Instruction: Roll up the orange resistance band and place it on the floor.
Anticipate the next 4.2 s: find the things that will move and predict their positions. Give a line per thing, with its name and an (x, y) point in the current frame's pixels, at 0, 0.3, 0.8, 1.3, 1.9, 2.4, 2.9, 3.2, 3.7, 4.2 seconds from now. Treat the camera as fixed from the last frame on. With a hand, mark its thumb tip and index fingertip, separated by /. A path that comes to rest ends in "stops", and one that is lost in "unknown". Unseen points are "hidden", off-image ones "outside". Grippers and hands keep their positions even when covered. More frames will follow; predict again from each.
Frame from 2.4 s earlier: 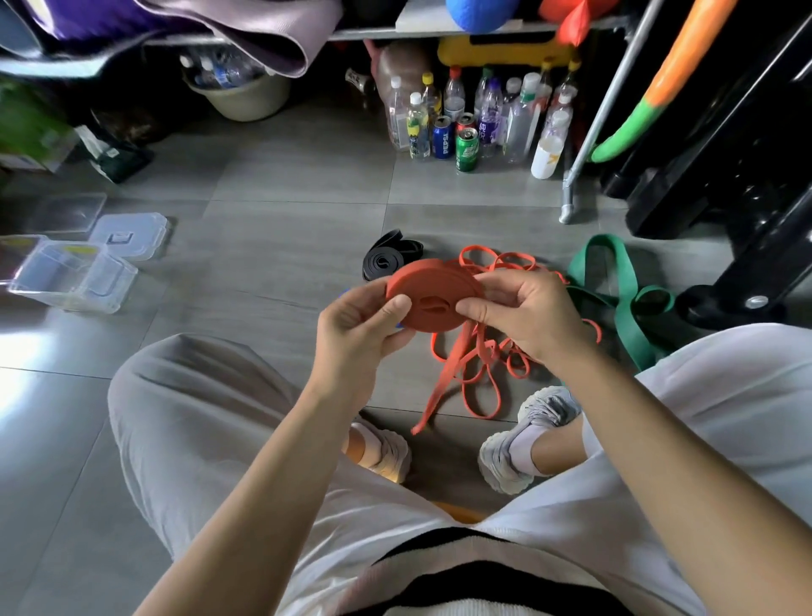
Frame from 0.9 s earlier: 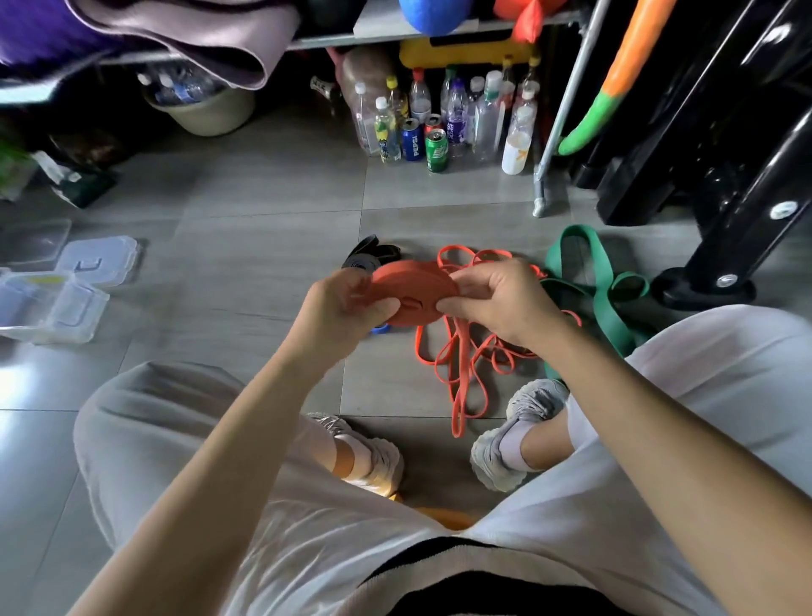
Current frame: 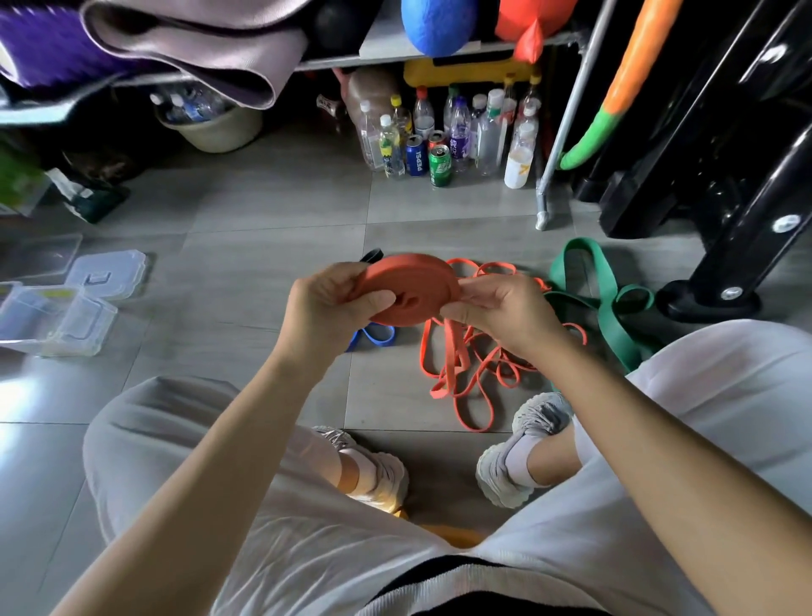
dull orange resistance band: (407, 288) (417, 330) (418, 321) (414, 320) (416, 304) (399, 288) (402, 334) (372, 316) (310, 318) (328, 317)
left hand: (387, 297)/(383, 273) (405, 337)/(395, 308) (403, 307)/(412, 298) (395, 314)/(389, 299) (402, 301)/(411, 279) (372, 287)/(376, 274) (412, 315)/(416, 290) (367, 298)/(374, 286) (300, 299)/(304, 289) (322, 302)/(327, 292)
right hand: (442, 313)/(436, 287) (441, 336)/(434, 313) (444, 338)/(435, 321) (445, 333)/(437, 314) (443, 316)/(433, 288) (439, 313)/(433, 289) (423, 328)/(420, 319) (470, 355)/(470, 349) (496, 325)/(487, 331) (505, 300)/(503, 323)

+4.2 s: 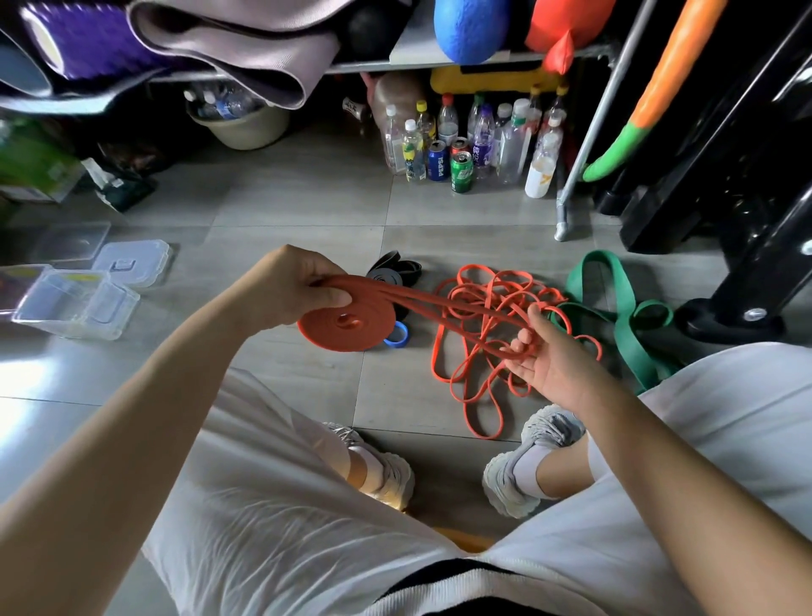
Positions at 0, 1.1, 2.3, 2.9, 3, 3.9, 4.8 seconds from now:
dull orange resistance band: (349, 314) (426, 307) (440, 321) (387, 197) (371, 215) (329, 363) (318, 312)
left hand: (345, 298)/(350, 289) (402, 293)/(408, 269) (411, 311)/(417, 301) (360, 191)/(363, 175) (348, 209)/(349, 196) (317, 357)/(311, 353) (300, 320)/(305, 314)
right hand: (524, 307)/(521, 329) (472, 321)/(468, 302) (483, 312)/(477, 288) (398, 186)/(415, 161) (387, 200)/(395, 181) (345, 347)/(345, 351) (327, 300)/(329, 300)

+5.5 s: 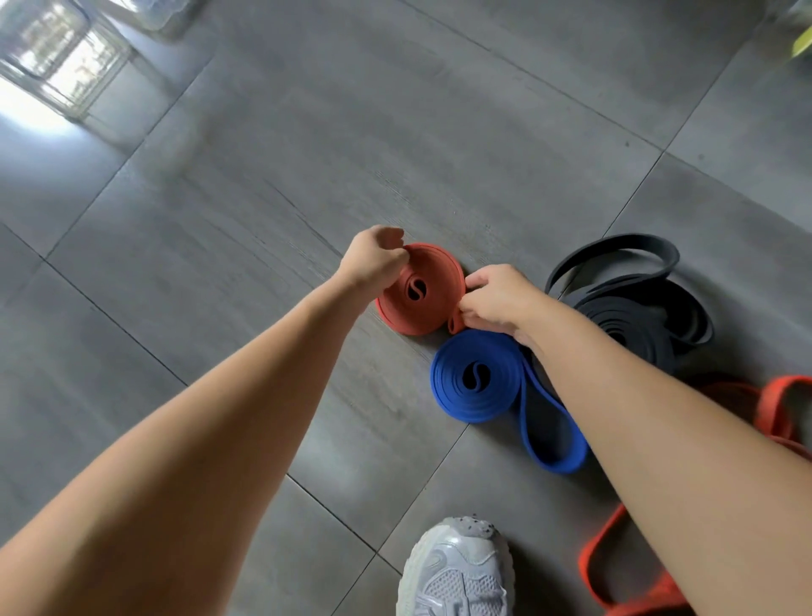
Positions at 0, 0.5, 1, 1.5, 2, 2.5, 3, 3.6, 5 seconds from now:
dull orange resistance band: (420, 290) (414, 286) (426, 295) (433, 295) (434, 310) stops
bright orange resistance band: (634, 565) (634, 565) (634, 565) (634, 565) (634, 565) outside hidden hidden hidden
left hand: (399, 252)/(405, 231) (430, 345)/(413, 245) (423, 345)/(385, 258) (438, 327)/(397, 271) (633, 562)/(637, 523) (762, 615)/(735, 586) unknown
right hand: (468, 313)/(463, 305) (464, 311)/(454, 318) (484, 313)/(468, 321) (516, 308)/(491, 298) (772, 592)/(733, 543) outside unknown

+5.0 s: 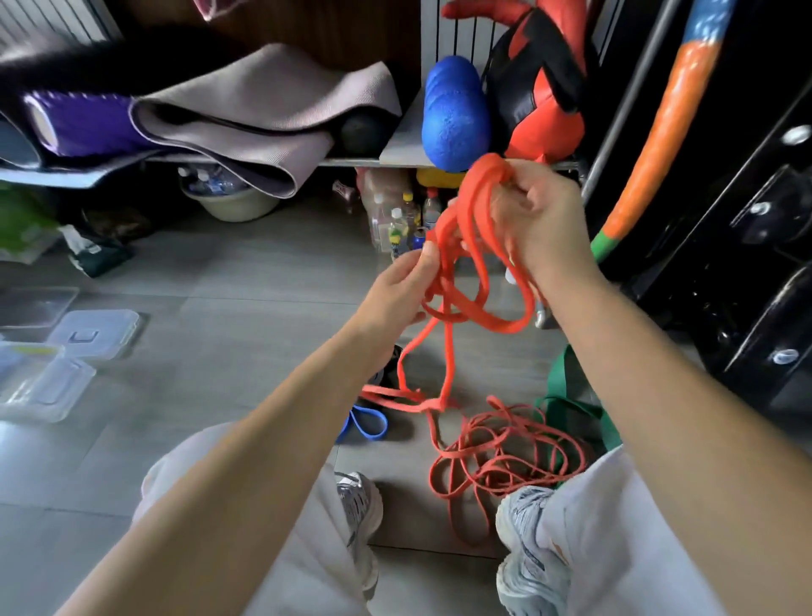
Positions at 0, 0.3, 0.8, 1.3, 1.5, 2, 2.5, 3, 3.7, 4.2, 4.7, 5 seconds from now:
bright orange resistance band: (472, 260) (445, 280) (432, 297) (390, 310) (379, 311) (406, 365) (386, 339) (389, 381) (398, 395) (448, 376) (420, 430) (429, 358)
thin red-orange resistance band: (507, 457) (507, 457) (507, 457) (507, 457) (507, 457) (507, 457) (507, 457) (489, 431) (498, 433) (496, 451) stops
left hand: (434, 244)/(451, 264) (430, 258)/(440, 271) (396, 220)/(418, 235) (343, 241)/(366, 253) (341, 246)/(342, 254) (418, 381)/(395, 340) (376, 338)/(381, 310) (379, 382)/(382, 361) (402, 414)/(394, 395) (433, 405)/(425, 354) (395, 374)/(403, 369) (413, 317)/(425, 305)
right hand: (476, 177)/(466, 181) (469, 215)/(468, 195) (467, 314)/(470, 324) (372, 454)/(390, 407) (377, 420)/(379, 432) (390, 349)/(379, 342) (413, 434)/(394, 392) (475, 342)/(481, 341) (501, 359)/(514, 369) (472, 364)/(465, 360) (449, 435)/(453, 404) (430, 358)/(432, 348)

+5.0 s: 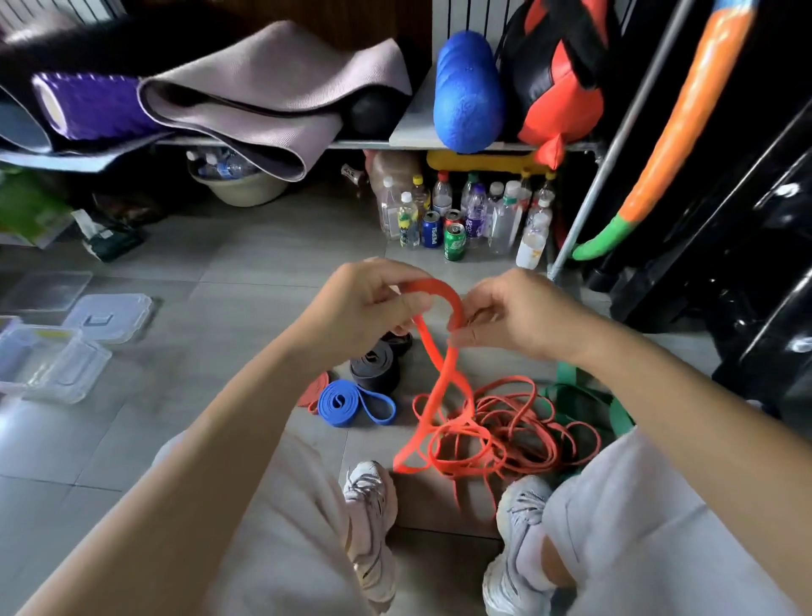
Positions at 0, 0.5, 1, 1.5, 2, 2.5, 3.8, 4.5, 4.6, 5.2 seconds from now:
bright orange resistance band: (440, 343) (433, 338) (428, 369) (420, 323) (415, 312) (424, 358) (405, 299) (416, 313) (421, 335) (416, 303)
left hand: (427, 300)/(439, 288) (429, 286)/(436, 273) (420, 357)/(423, 322) (408, 336)/(409, 328) (395, 323)/(405, 313) (421, 367)/(419, 348) (393, 306)/(401, 290) (407, 321)/(403, 298) (417, 344)/(416, 299) (400, 310)/(409, 294)
right hand: (443, 342)/(446, 332) (429, 336)/(421, 321) (428, 370)/(433, 363) (417, 337)/(414, 323) (417, 327)/(412, 325) (423, 360)/(425, 356) (429, 343)/(423, 326) (426, 329)/(416, 316) (429, 343)/(423, 334) (428, 322)/(427, 297)

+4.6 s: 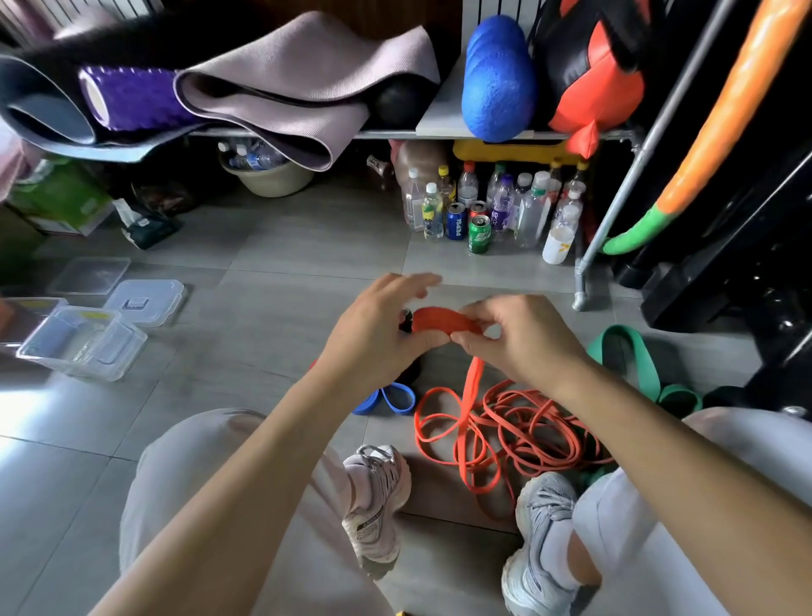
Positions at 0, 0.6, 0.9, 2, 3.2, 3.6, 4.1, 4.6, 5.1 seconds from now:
bright orange resistance band: (444, 323) (441, 290) (431, 288) (414, 295) (418, 328) (412, 293) (432, 330) (421, 286) (422, 314)
left hand: (441, 332)/(441, 287) (424, 297)/(434, 281) (414, 295)/(423, 283) (405, 305)/(408, 288) (408, 326)/(416, 310) (401, 298)/(404, 279) (420, 325)/(428, 304) (407, 294)/(407, 274) (421, 314)/(425, 298)
right hand: (453, 331)/(447, 322) (453, 309)/(452, 284) (442, 302)/(438, 281) (414, 313)/(407, 288) (416, 336)/(415, 321) (426, 317)/(420, 298) (438, 339)/(430, 327) (437, 310)/(431, 286) (429, 326)/(426, 307)

